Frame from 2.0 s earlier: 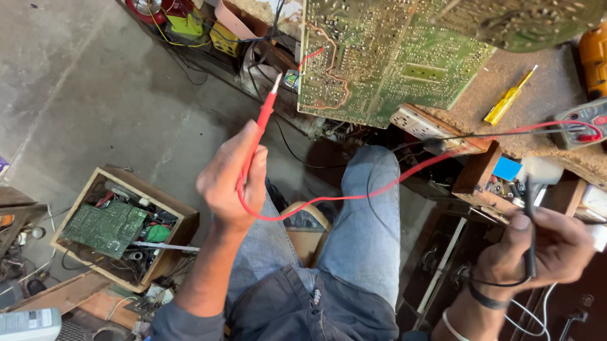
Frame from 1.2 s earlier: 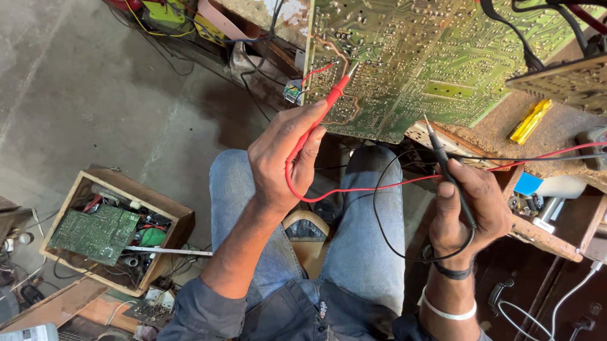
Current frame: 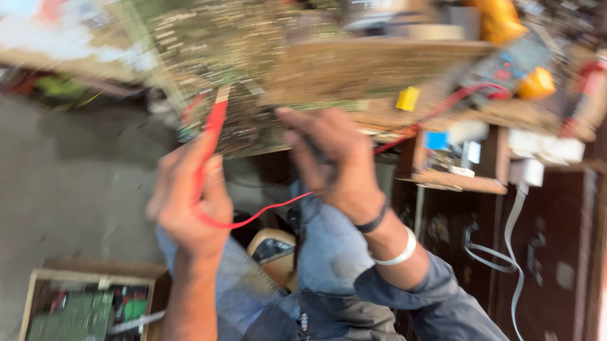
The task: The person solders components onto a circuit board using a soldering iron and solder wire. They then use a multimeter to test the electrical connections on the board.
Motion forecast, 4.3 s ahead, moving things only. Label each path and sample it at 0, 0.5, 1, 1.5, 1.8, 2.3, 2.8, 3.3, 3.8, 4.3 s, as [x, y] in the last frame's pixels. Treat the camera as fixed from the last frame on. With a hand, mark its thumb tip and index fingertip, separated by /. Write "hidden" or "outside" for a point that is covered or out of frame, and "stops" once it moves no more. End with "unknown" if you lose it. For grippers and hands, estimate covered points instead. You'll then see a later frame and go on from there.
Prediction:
red multimeter probe: [212, 131] [219, 154] [274, 203] [303, 210] [354, 209] [328, 161] [315, 159] [297, 135] [282, 130] [295, 142]
black multimeter probe: [299, 133] [324, 159] [297, 209] [263, 213] [230, 239] [195, 182] [192, 155] [196, 151] [195, 152] [196, 160]
left hand: [212, 154]/[206, 138] [222, 170]/[214, 153] [275, 230]/[269, 214] [265, 249]/[243, 215] [235, 246]/[220, 226] [180, 197]/[181, 171] [181, 183]/[179, 156] [184, 178]/[181, 158] [183, 177]/[182, 160] [190, 173]/[182, 159]
right hand: [294, 137]/[288, 114] [313, 164]/[313, 134] [312, 236]/[318, 227] [293, 256]/[276, 234] [337, 220]/[346, 212] [333, 172]/[333, 156] [317, 168]/[315, 151] [301, 148]/[297, 127] [287, 144]/[281, 125] [289, 146]/[283, 121]

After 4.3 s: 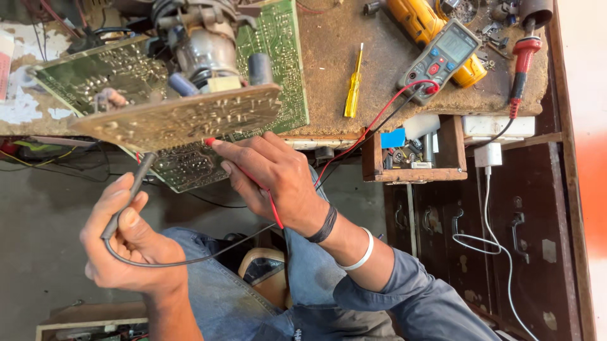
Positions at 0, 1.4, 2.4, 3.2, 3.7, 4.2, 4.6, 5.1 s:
red multimeter probe: [232, 160] [217, 177] [184, 153] [190, 157] [193, 161] [231, 252] [167, 248] [174, 246]
black multimeter probe: [132, 192] [125, 217] [128, 209] [131, 207] [133, 211] [246, 225] [216, 217] [212, 215]
left hand: [124, 207]/[118, 194] [121, 240]/[118, 223] [118, 233]/[113, 223] [120, 231]/[116, 223] [121, 231]/[115, 223] [215, 272]/[210, 270] [168, 257]/[187, 252] [185, 253]/[182, 240]
right hand: [229, 165]/[214, 142] [219, 185]/[212, 169] [196, 171]/[179, 150] [201, 180]/[183, 151] [201, 179]/[184, 155] [248, 269]/[230, 263] [428, 239]/[401, 240] [434, 157]/[435, 152]

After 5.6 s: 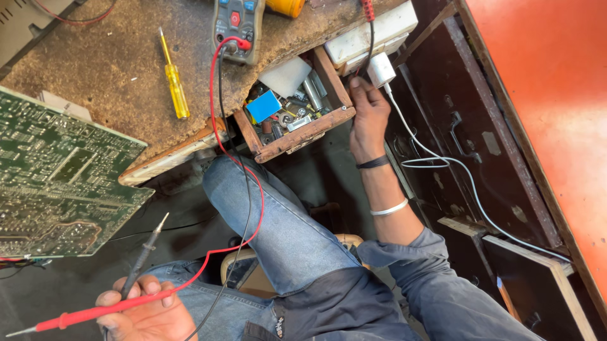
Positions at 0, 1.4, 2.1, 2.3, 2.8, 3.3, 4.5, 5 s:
red multimeter probe: [102, 311] [106, 313] [111, 312] [110, 314] [158, 286] [134, 277] [63, 214] [30, 228]
black multimeter probe: [140, 263] [146, 263] [152, 264] [150, 265] [165, 265] [115, 298] outside outside
left hand: [105, 325]/[122, 305] [119, 326]/[127, 304] [121, 323]/[134, 301] [118, 324]/[132, 302] [165, 292]/[166, 283] [132, 316]/[109, 313] [3, 315]/outside [5, 308]/outside
right hand: [357, 83]/[354, 77] [358, 71]/[350, 71] [358, 76]/[349, 73] [360, 78]/[352, 75] [246, 239]/[235, 242] [160, 293]/[126, 301] [81, 222]/[63, 210] [55, 230]/[17, 229]

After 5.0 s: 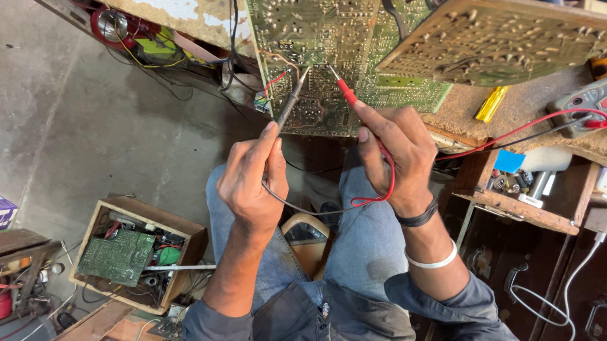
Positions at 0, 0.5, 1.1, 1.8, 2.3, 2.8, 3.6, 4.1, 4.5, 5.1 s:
red multimeter probe: [359, 110] [368, 106] [366, 108] [366, 109] [364, 108] [368, 106] [331, 222] [359, 242] [355, 247] [312, 227]
black multimeter probe: [287, 109] [290, 116] [284, 114] [288, 114] [287, 114] [295, 114] [353, 219] [374, 242] [365, 247] [303, 231]
left hand: [277, 138]/[271, 122] [283, 130]/[283, 121] [273, 134]/[276, 125] [277, 135]/[280, 125] [276, 135]/[278, 124] [291, 130]/[291, 121] [324, 215]/[334, 216] [360, 239]/[363, 240] [357, 244]/[359, 245] [316, 228]/[310, 226]
right hand: [364, 125]/[360, 104] [366, 128]/[370, 96] [363, 132]/[371, 96] [361, 134]/[371, 98] [360, 132]/[370, 97] [364, 133]/[375, 96] [376, 260]/[369, 246] [521, 197]/[515, 196] [474, 238]/[471, 230] [393, 263]/[394, 255]

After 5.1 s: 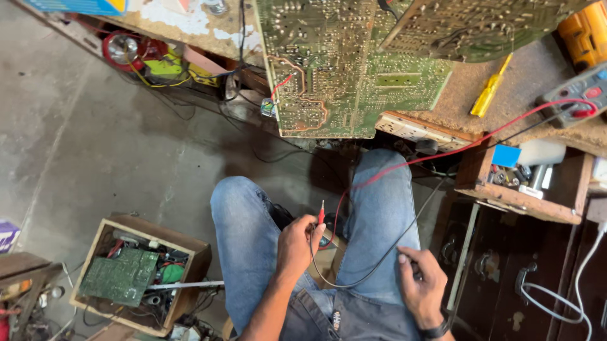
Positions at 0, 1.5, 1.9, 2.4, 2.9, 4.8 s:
red multimeter probe: [320, 225] [332, 216] [339, 217] [336, 211] [332, 208] [360, 208]
black multimeter probe: [311, 230] [320, 217] [321, 216] [322, 214] [323, 212] [350, 203]
red-handled soldering iron: hidden outside outside [413, 135] [391, 121] hidden
left hand: [324, 226]/[317, 225] [334, 218]/[328, 213] [342, 219]/[337, 217] [338, 213]/[335, 211] [334, 210]/[332, 208] [358, 210]/[354, 201]
right hand: [402, 257]/[402, 249] outside outside [420, 156]/[432, 140] [391, 142]/[401, 127] [423, 204]/[423, 188]

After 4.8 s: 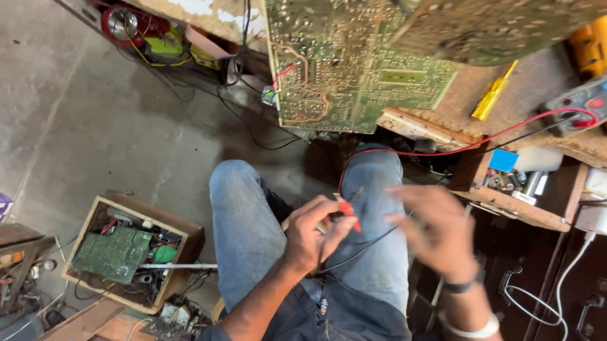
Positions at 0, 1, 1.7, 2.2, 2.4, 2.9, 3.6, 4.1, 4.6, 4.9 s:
red multimeter probe: [349, 214] [384, 139] [390, 159] [395, 167] [392, 173] [406, 176] [380, 209] [403, 200] [411, 202] [380, 222]
black multimeter probe: [340, 208] [323, 86] [327, 84] [326, 84] [326, 81] [322, 114] [342, 228] [339, 201] [365, 237] [354, 247]
left hand: [347, 217]/[344, 207] [333, 78]/[322, 75] [331, 73]/[324, 67] [330, 75]/[324, 72] [330, 74]/[323, 72] [330, 100]/[325, 102] [354, 214]/[343, 211] [317, 208]/[314, 199] [343, 263]/[328, 222] [337, 240]/[329, 198]
right hand: [412, 214]/[413, 198] [387, 150]/[384, 144] [394, 168]/[389, 161] [398, 177]/[393, 170] [396, 182]/[391, 176] [403, 187]/[398, 180] [359, 215]/[357, 206] [390, 214]/[382, 213] [394, 211]/[386, 211] [364, 228]/[362, 226]

